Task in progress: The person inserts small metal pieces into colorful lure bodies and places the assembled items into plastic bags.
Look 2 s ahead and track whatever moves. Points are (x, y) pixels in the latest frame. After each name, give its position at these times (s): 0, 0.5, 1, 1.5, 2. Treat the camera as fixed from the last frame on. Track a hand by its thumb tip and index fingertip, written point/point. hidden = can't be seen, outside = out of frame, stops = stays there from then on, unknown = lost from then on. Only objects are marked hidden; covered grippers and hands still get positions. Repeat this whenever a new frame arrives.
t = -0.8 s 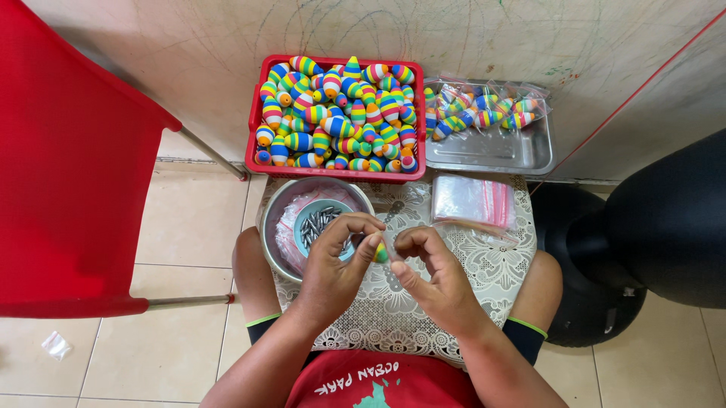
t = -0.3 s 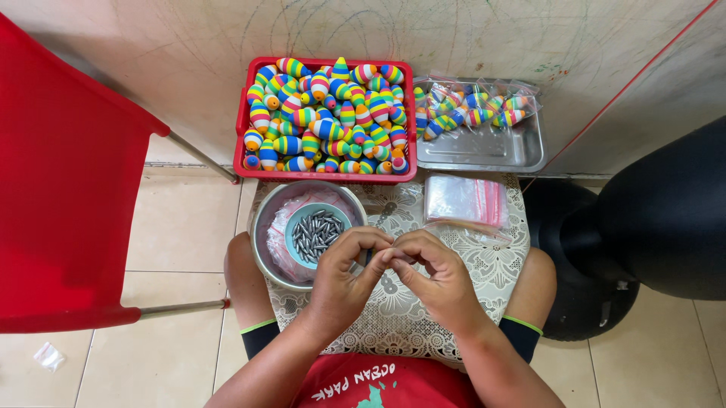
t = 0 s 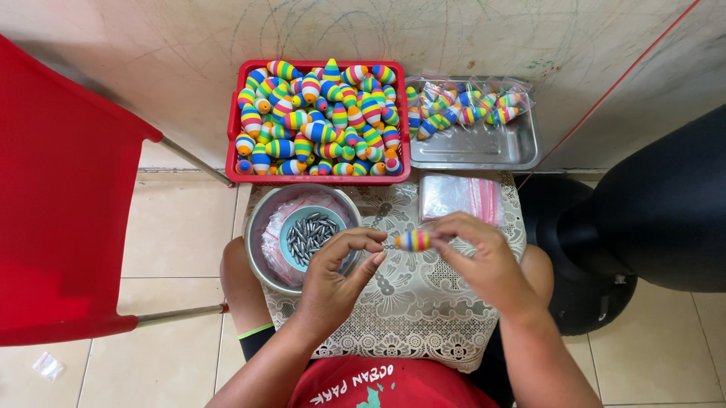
striped lure in a small clear plastic bag: (414, 240) (526, 130) (509, 130) (503, 132) hidden
right hand: (431, 241)/(424, 241) (538, 123)/(539, 123) (523, 118)/(524, 114) (496, 134)/(516, 137) (501, 132)/(509, 132)

